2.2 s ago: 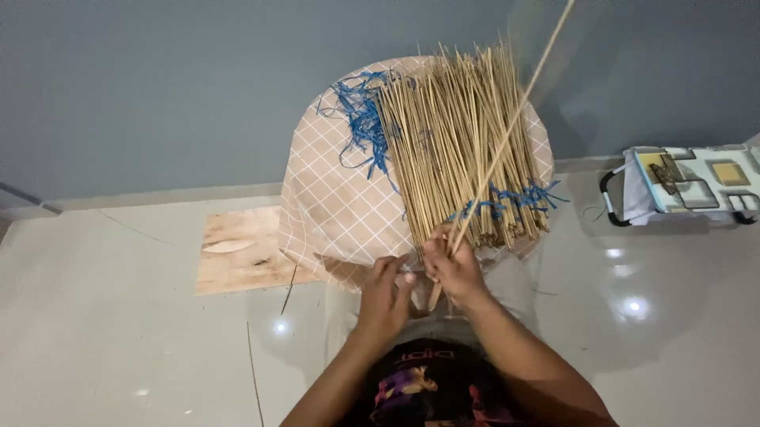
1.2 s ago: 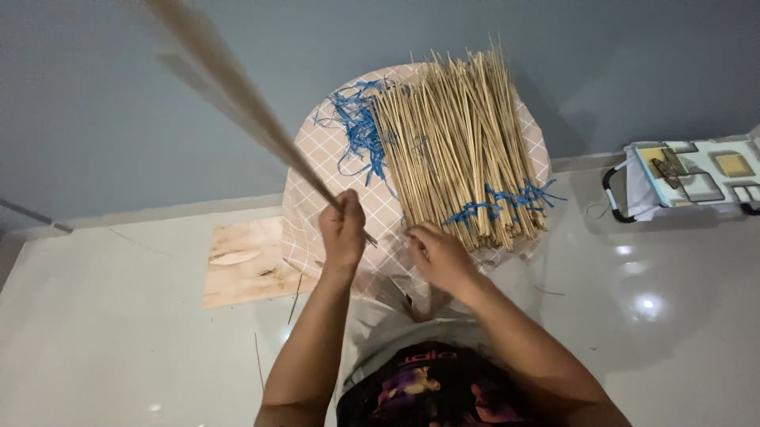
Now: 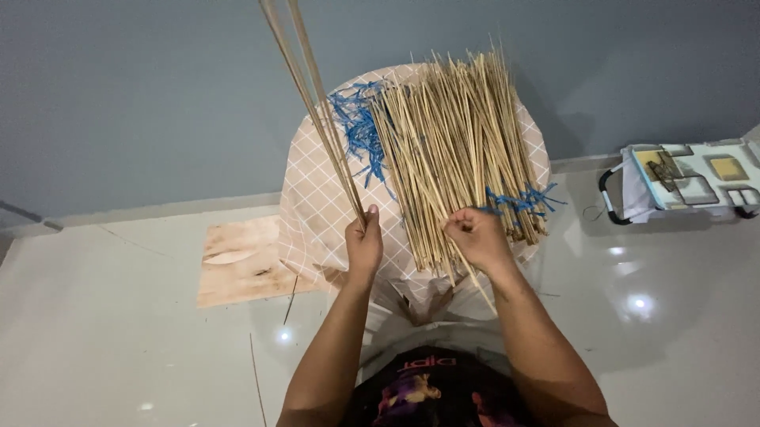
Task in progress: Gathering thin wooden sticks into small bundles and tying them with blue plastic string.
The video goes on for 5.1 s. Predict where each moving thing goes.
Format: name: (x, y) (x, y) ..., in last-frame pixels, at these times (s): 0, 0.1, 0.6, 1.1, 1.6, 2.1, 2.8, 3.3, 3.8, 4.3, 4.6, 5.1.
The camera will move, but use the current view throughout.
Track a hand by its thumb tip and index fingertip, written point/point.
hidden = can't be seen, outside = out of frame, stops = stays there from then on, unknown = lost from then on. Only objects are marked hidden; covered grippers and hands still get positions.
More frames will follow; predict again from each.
small bundle of thin wooden sticks: (323, 125) (327, 119) (326, 125) (267, 127) (242, 132) (273, 122) (277, 128) (279, 132) (274, 125) (305, 126) (300, 124) (282, 133)
left hand: (374, 207)/(374, 234) (379, 210)/(377, 236) (410, 226)/(403, 222) (376, 216)/(394, 216) (372, 205)/(375, 227) (381, 213)/(393, 204) (362, 208)/(371, 217) (368, 214)/(363, 198) (380, 213)/(396, 218) (372, 210)/(379, 227) (368, 206)/(372, 231) (407, 230)/(392, 227)
right hand: (449, 229)/(448, 228) (457, 231)/(457, 229) (427, 238)/(431, 231) (434, 230)/(426, 231) (442, 230)/(434, 223) (425, 236)/(426, 229) (415, 244)/(420, 244) (426, 221)/(426, 221) (395, 247)/(397, 244) (416, 240)/(430, 238) (427, 232)/(432, 235) (414, 232)/(411, 229)

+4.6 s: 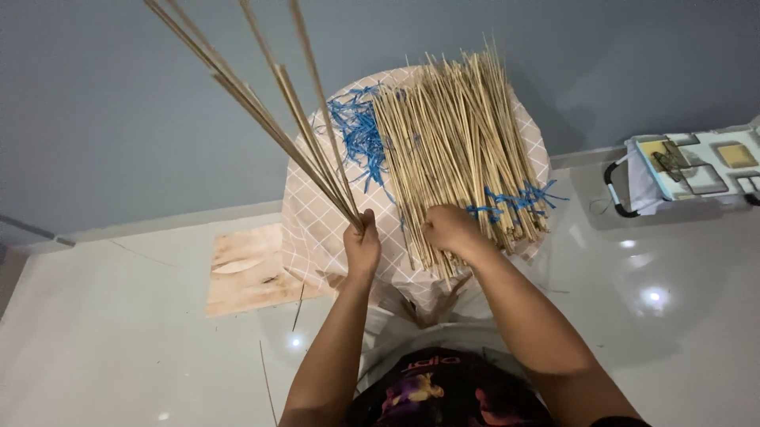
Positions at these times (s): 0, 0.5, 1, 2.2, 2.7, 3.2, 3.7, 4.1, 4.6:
small bundle of thin wooden sticks: (297, 133) (280, 143) (221, 149) (308, 128) (238, 158) (230, 178) (247, 245) (245, 227) (231, 269)
left hand: (369, 210)/(373, 235) (407, 232)/(393, 230) (351, 211)/(355, 201) (373, 217)/(371, 237) (369, 217)/(387, 226) (367, 222)/(382, 248) (339, 245)/(358, 273) (363, 247)/(375, 276) (337, 260)/(358, 287)
right hand: (429, 233)/(435, 236) (415, 233)/(412, 231) (413, 246)/(413, 247) (434, 244)/(432, 244) (429, 253)/(433, 260) (413, 275)/(414, 251) (417, 294)/(413, 279) (408, 298)/(414, 293) (403, 298)/(414, 280)

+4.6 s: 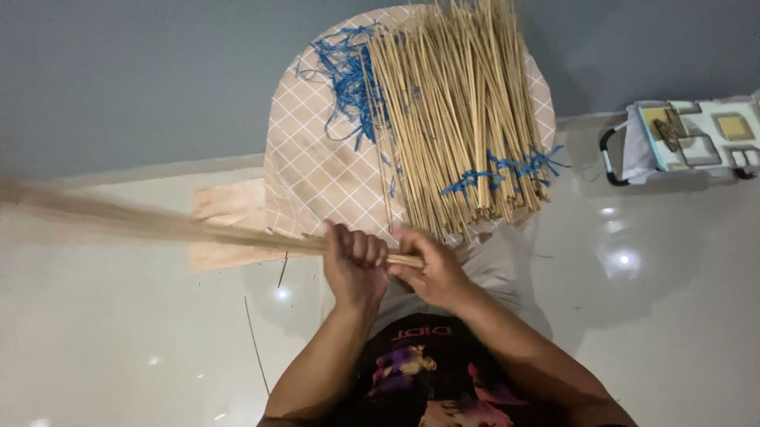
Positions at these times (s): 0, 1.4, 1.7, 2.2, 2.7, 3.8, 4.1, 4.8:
small bundle of thin wooden sticks: (196, 231) (301, 308) (316, 308) (269, 260) (271, 262) (326, 273) stops
piece of blue plastic string: hidden hidden hidden hidden hidden (396, 211) (406, 229) (412, 240)
left hand: (317, 225)/(340, 255) (414, 294)/(403, 274) (410, 281)/(404, 277) (358, 200)/(351, 205) (357, 199)/(351, 203) (378, 212)/(395, 238) (378, 200)/(395, 248) (413, 230)/(399, 256)
right hand: (387, 268)/(400, 250) (414, 301)/(432, 306) (436, 272)/(436, 263) (380, 134)/(380, 130) (352, 146)/(350, 145) (443, 235)/(438, 232) (454, 252)/(450, 250) (425, 263)/(419, 254)

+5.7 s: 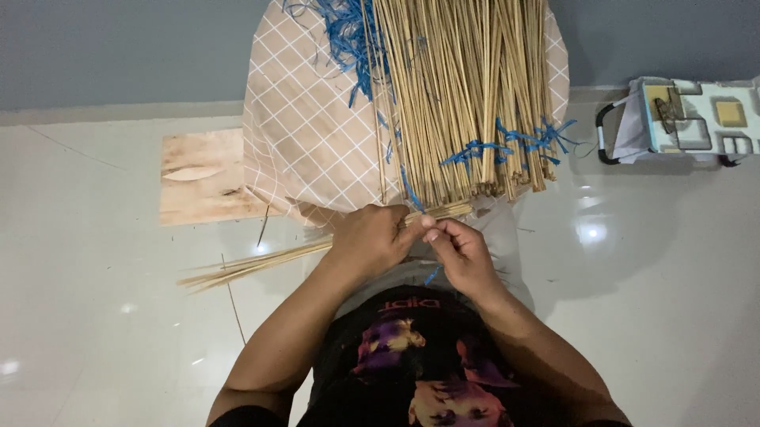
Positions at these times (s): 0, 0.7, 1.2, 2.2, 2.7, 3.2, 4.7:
small bundle of thin wooden sticks: (327, 244) (346, 251) (316, 268) (341, 255) (322, 260) (331, 246) (365, 108)
piece of blue plastic string: (423, 216) (426, 241) (438, 260) (418, 240) (407, 236) (436, 278) (403, 220)
left hand: (426, 220)/(400, 237) (418, 229)/(398, 270) (447, 280)/(414, 296) (412, 239)/(407, 257) (410, 240)/(396, 244) (435, 284)/(410, 285) (405, 220)/(409, 218)
right hand: (431, 232)/(426, 244) (431, 256)/(422, 267) (446, 216)/(455, 230) (450, 264)/(442, 262) (432, 256)/(423, 253) (443, 272)/(439, 272) (413, 238)/(405, 223)

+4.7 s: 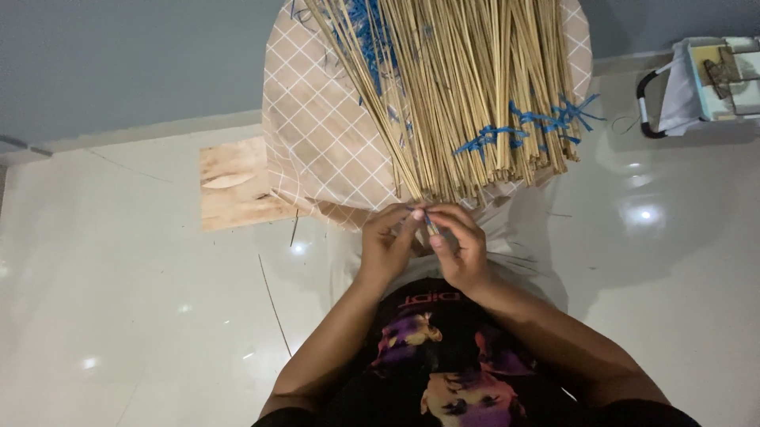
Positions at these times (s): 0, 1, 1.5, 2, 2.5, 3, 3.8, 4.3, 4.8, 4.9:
small bundle of thin wooden sticks: (374, 107) (373, 141) (374, 147) (379, 146) (381, 142) (383, 146) (380, 157) (263, 50) (356, 6) (344, 25)
piece of blue plastic string: (422, 213) (412, 212) (408, 224) (414, 221) (417, 218) (421, 218) (415, 228) (320, 137) hidden hidden
left hand: (424, 214)/(428, 212) (419, 216)/(414, 213) (405, 224)/(401, 210) (412, 225)/(412, 216) (417, 225)/(415, 218) (384, 220)/(386, 213) (409, 206)/(416, 197) (334, 135)/(326, 124) (361, 152)/(356, 148) (390, 166)/(387, 165)
right hand: (432, 231)/(424, 217) (416, 211)/(411, 205) (417, 223)/(412, 220) (418, 217)/(421, 214) (422, 214)/(420, 215) (451, 217)/(447, 216) (444, 234)/(439, 231) (470, 234)/(458, 235) (460, 240)/(455, 226) (455, 236)/(457, 203)

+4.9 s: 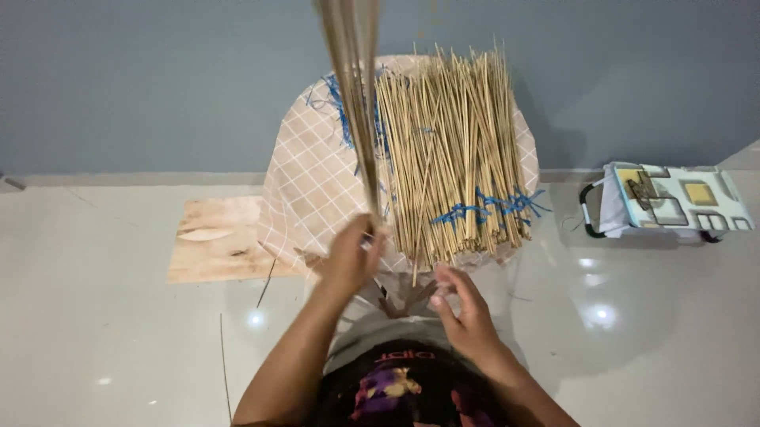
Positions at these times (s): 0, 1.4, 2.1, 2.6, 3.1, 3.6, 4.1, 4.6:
small bundle of thin wooden sticks: (360, 119) (488, 161) stops
single thin wooden stick: (423, 208) (423, 208) (423, 208) (423, 208) (423, 208) (423, 208) (423, 208) (435, 232)
left hand: (385, 231)/(382, 231) (387, 216)/(369, 202) (366, 230)/(351, 209) (345, 233)/(327, 214) (379, 237)/(359, 213) (381, 233)/(366, 213) (396, 243)/(384, 221) (399, 241)/(387, 223)
right hand: (434, 299)/(438, 270) (568, 244)/(567, 234) (439, 348)/(450, 320) (436, 357)/(439, 337) (472, 339)/(477, 316) (465, 325)/(475, 321) (448, 303)/(428, 315) (446, 325)/(439, 337)

